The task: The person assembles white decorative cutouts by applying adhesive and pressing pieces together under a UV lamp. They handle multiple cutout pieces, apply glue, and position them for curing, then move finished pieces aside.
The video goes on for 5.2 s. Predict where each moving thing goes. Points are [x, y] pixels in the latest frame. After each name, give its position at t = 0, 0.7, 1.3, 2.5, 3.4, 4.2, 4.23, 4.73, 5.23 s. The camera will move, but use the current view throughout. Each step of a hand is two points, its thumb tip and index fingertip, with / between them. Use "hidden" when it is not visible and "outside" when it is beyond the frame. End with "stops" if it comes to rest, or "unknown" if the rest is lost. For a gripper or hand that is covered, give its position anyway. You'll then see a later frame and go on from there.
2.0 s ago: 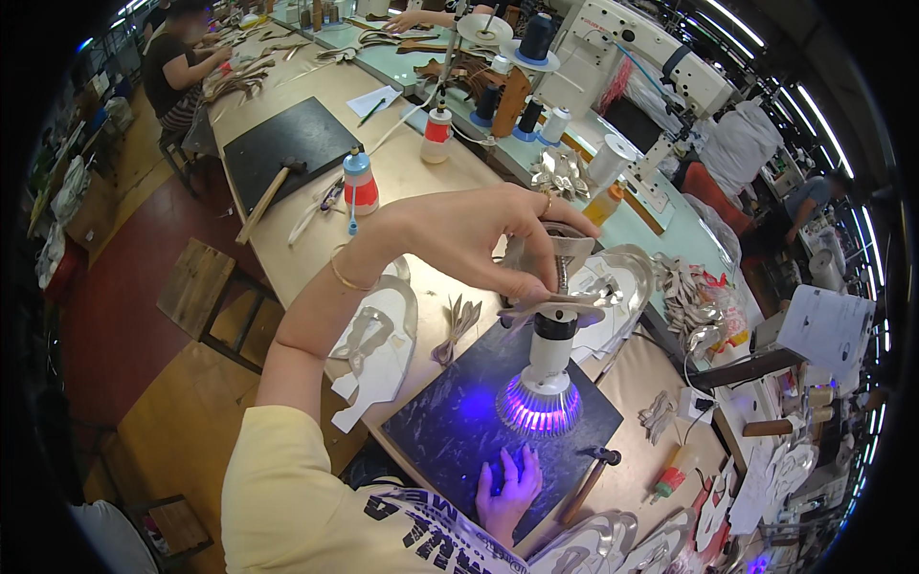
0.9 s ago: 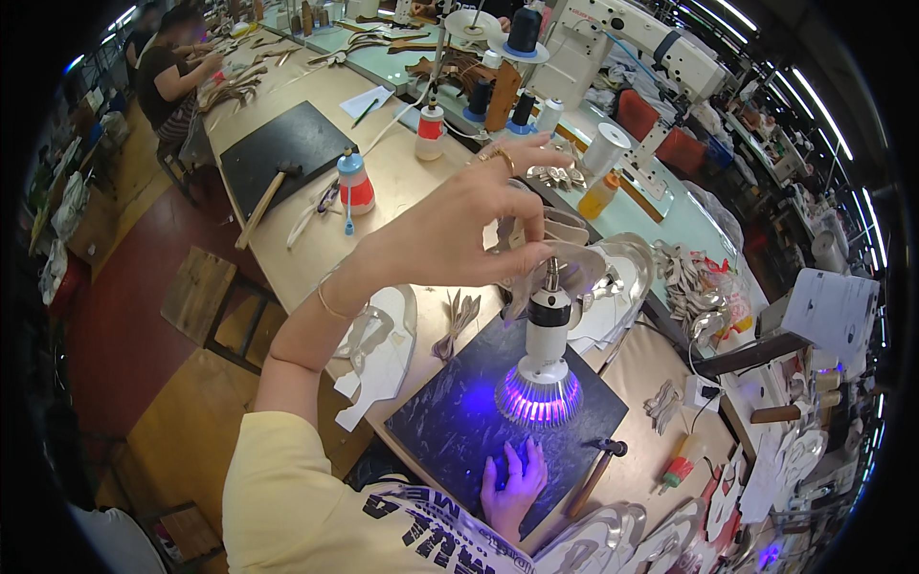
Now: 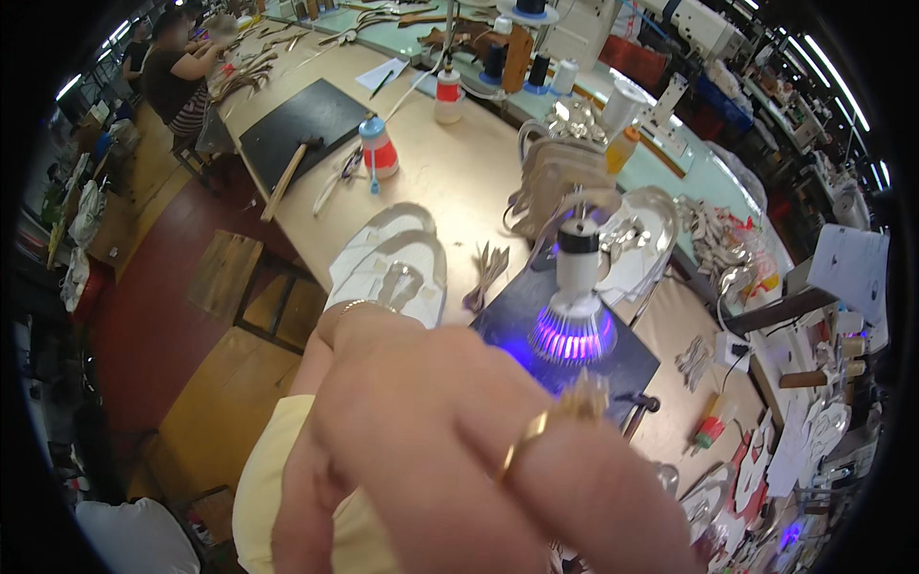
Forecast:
banded bundle of silver trim pieces: [485, 278] [485, 278] [485, 278] [552, 456] [499, 306] [529, 302] [529, 302] hidden hidden
left hand: outside/[497, 573] outside [504, 333]/[494, 306] [549, 433]/[558, 453] [493, 342]/[488, 295] [511, 401]/[532, 361] [510, 401]/[531, 361] [512, 397]/[519, 350] [506, 403]/[510, 349]
right hand: [523, 419]/[542, 400] [530, 411]/[547, 392] [518, 441]/[532, 428] [565, 450]/[576, 435] [557, 450]/[566, 438] [634, 513]/[651, 511] [633, 510]/[651, 508] [621, 496]/[630, 495] [634, 505]/[642, 500]

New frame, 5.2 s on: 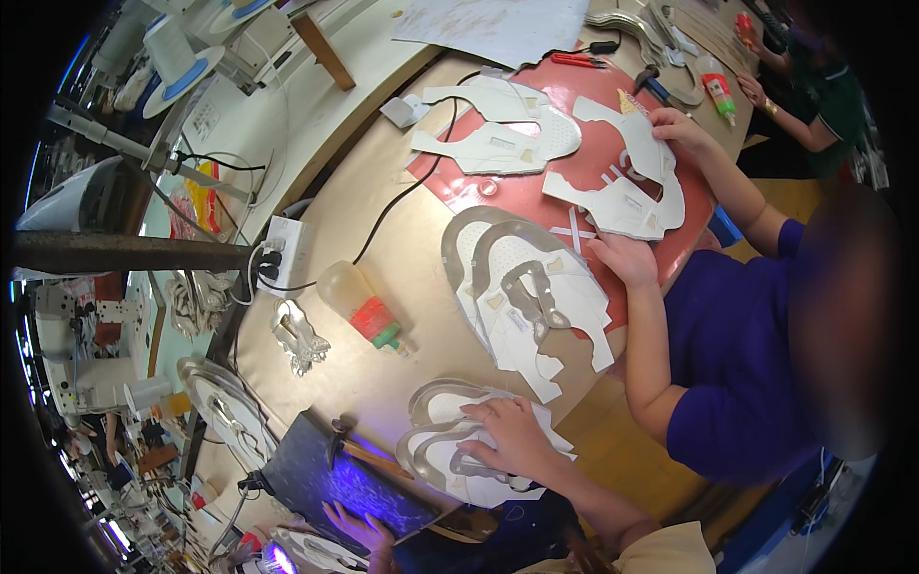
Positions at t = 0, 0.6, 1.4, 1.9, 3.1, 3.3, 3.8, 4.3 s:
right hand: [465, 438]/[470, 411] [439, 250]/[465, 286] [414, 373]/[453, 374] [394, 353]/[428, 352] [583, 226]/[585, 213] stops

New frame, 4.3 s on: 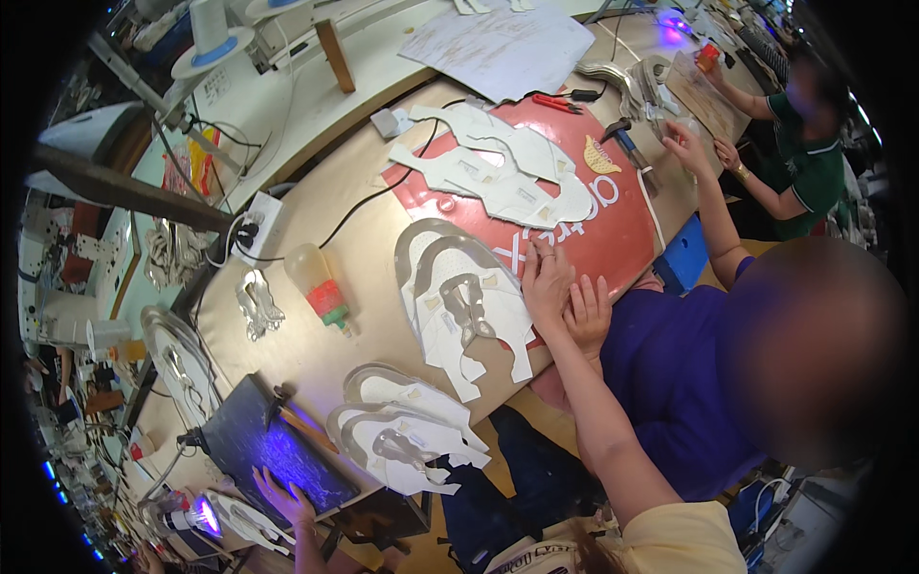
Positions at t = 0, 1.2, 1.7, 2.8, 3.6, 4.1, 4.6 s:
white shoe uppers with silver center trim: [392, 448] [392, 448] [392, 448] [392, 448] [392, 448] [392, 448] [427, 477]
right hand: [531, 248]/[533, 241] [524, 249]/[533, 239] [527, 243]/[536, 233] [544, 224]/[555, 216] stops

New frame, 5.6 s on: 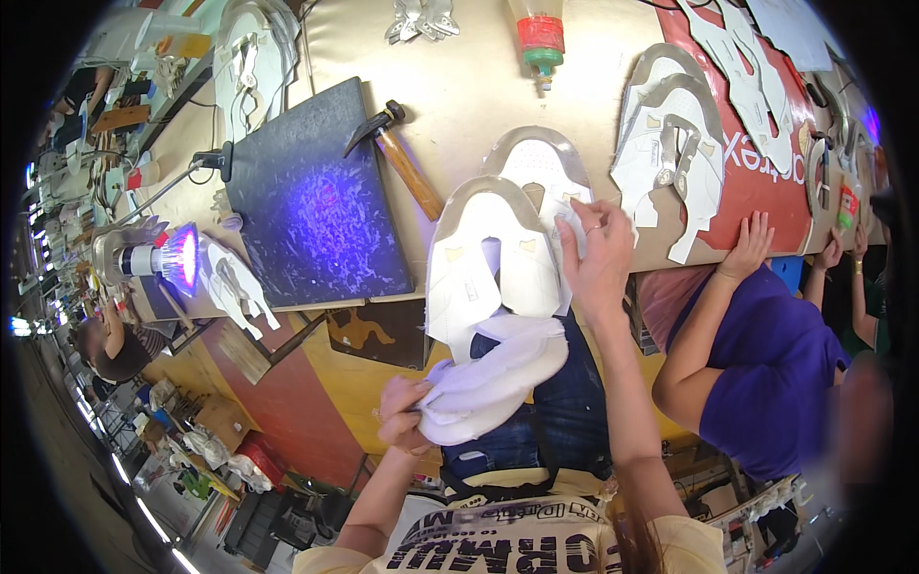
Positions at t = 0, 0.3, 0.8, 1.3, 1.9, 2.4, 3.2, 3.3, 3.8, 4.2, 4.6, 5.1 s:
white shoe uppers with silver center trim: [488, 390] [474, 369] [349, 279] [360, 240] [357, 218] [329, 197] [329, 219] [370, 223] [387, 234] [387, 232] [390, 238] [390, 242]
stack of white shoe uppers with gray toes: [491, 258] [473, 256] [386, 225] [417, 219] [413, 202] hidden hidden hidden [399, 207] [408, 206] [415, 209] [416, 204]
pile of plain white shoe uppers with gray toes: [543, 179] [543, 179] [523, 203] [519, 196] [528, 193] [528, 193] [528, 193] [528, 193] [528, 193] [528, 193] [528, 193] [529, 212]
blue thread snips: hidden hidden hidden hidden hidden [472, 210] [492, 229] [499, 244] [512, 320] [529, 356] [454, 81] [454, 81]
left hand: [463, 401]/[415, 412] [452, 381]/[406, 393] [305, 300]/[292, 297] [312, 233]/[301, 234] [310, 222]/[296, 224] [295, 221]/[262, 207] [298, 238]/[282, 219] [321, 234]/[304, 218] [346, 234]/[332, 224] [348, 238]/[321, 222] [358, 244]/[326, 228] [362, 256]/[334, 236]
right hand: [560, 225]/[576, 201] [519, 253]/[541, 225] [571, 189]/[594, 176] [552, 169]/[580, 151] [561, 299]/[573, 297] [494, 243]/[494, 238] [493, 225]/[497, 223] [501, 244]/[507, 242] [515, 327]/[521, 319] [524, 364]/[530, 354] [463, 128]/[488, 83] [548, 234]/[559, 219]

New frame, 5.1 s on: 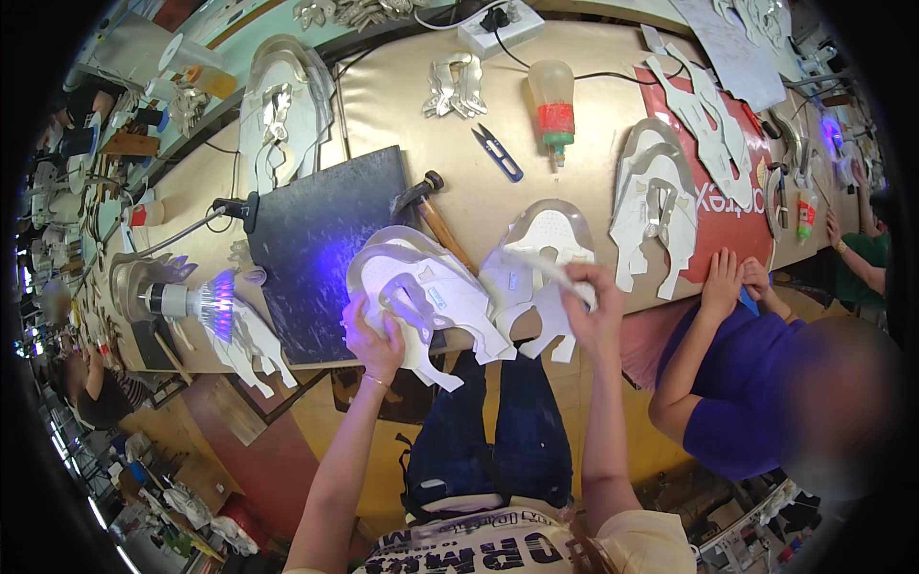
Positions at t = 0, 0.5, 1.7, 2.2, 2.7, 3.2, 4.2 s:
white shoe uppers with silver center trim: [414, 301] [426, 310] [451, 342] [467, 340] [464, 356] [338, 313] [338, 313]
stack of white shoe uppers with gray toes: [445, 265] [433, 258] [384, 246] stops
white shoe uppers with silver center trim: [251, 344] [251, 344] [251, 344] [251, 344] [251, 344] [251, 344] [260, 323]
left hand: [386, 314]/[361, 295] [387, 319]/[353, 305] [389, 342]/[390, 325] [412, 347]/[412, 329] [396, 351]/[409, 343] [258, 370]/[265, 360] [233, 330]/[223, 336]
right hand: [565, 286]/[574, 273] [644, 308]/[645, 274] [569, 238]/[574, 213] [480, 312]/[477, 300] [464, 330]/[461, 323] [359, 286]/[357, 253] [462, 213]/[468, 190]

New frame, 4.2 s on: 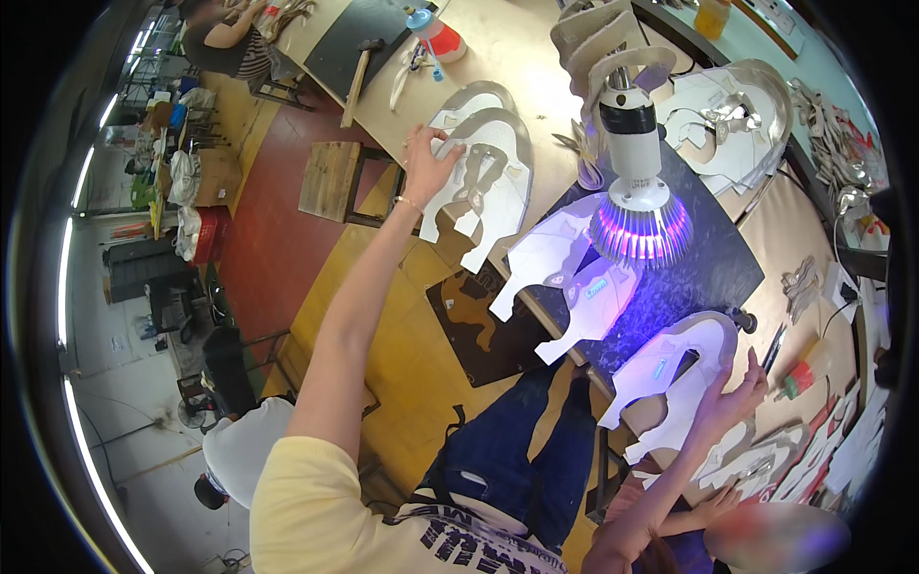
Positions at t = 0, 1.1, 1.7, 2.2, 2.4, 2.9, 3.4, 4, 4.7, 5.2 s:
white shoe uppers with silver center trim: [574, 270] [567, 281] [650, 387] [659, 382] [668, 383] [646, 377] [639, 360] [637, 346] [639, 328] [638, 328]
white shoe uppers with silver center trim: [481, 172] [448, 176] [475, 356] [578, 292] [590, 272] [595, 275] [604, 273] [591, 262] [582, 245] [584, 247]
left hand: [455, 147]/[438, 137] [425, 147]/[421, 143] [378, 325]/[385, 306] [548, 251]/[553, 242] [562, 228]/[562, 209] [570, 232]/[571, 218] [572, 237]/[569, 228] [566, 221]/[560, 211] [562, 212]/[546, 189] [561, 215]/[545, 191]
right hand: [735, 359]/[749, 353] [606, 287]/[618, 284] [684, 394]/[688, 387] [702, 380]/[696, 377] [710, 381]/[703, 382] [680, 383]/[679, 387] [677, 367]/[672, 368] [672, 365]/[674, 362] [681, 348]/[695, 338] [683, 345]/[694, 334]

